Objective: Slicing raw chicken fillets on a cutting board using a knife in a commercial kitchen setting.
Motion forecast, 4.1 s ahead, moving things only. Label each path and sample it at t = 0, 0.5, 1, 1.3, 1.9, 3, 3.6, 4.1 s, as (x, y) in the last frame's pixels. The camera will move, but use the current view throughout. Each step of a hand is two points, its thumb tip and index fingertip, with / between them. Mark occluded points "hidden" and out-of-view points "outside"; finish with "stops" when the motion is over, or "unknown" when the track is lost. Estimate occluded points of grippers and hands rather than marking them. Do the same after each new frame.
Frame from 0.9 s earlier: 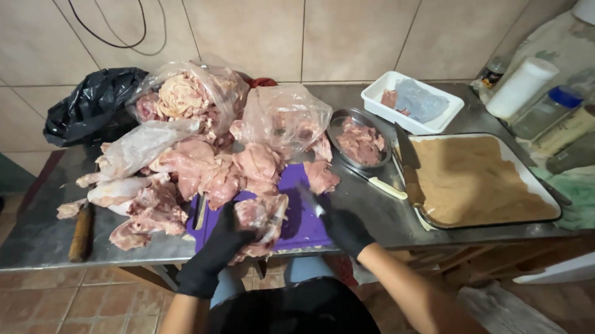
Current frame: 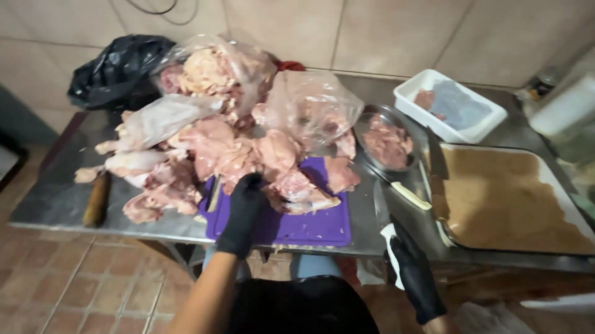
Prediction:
white-handled knife: (387, 229) (310, 225) (291, 215) (281, 214) (290, 217) (398, 212) (370, 236) (320, 217)
left hand: (268, 193)/(263, 174) (281, 208)/(278, 207) (279, 212)/(275, 212) (281, 211)/(272, 211) (270, 220)/(267, 219) (364, 185)/(369, 169) (289, 203)/(287, 179) (283, 193)/(281, 185)
right hand: (390, 238)/(389, 220) (327, 247)/(320, 225) (315, 243)/(297, 221) (295, 227)/(282, 212) (315, 241)/(302, 222) (397, 232)/(404, 221) (374, 244)/(374, 227) (341, 238)/(329, 215)

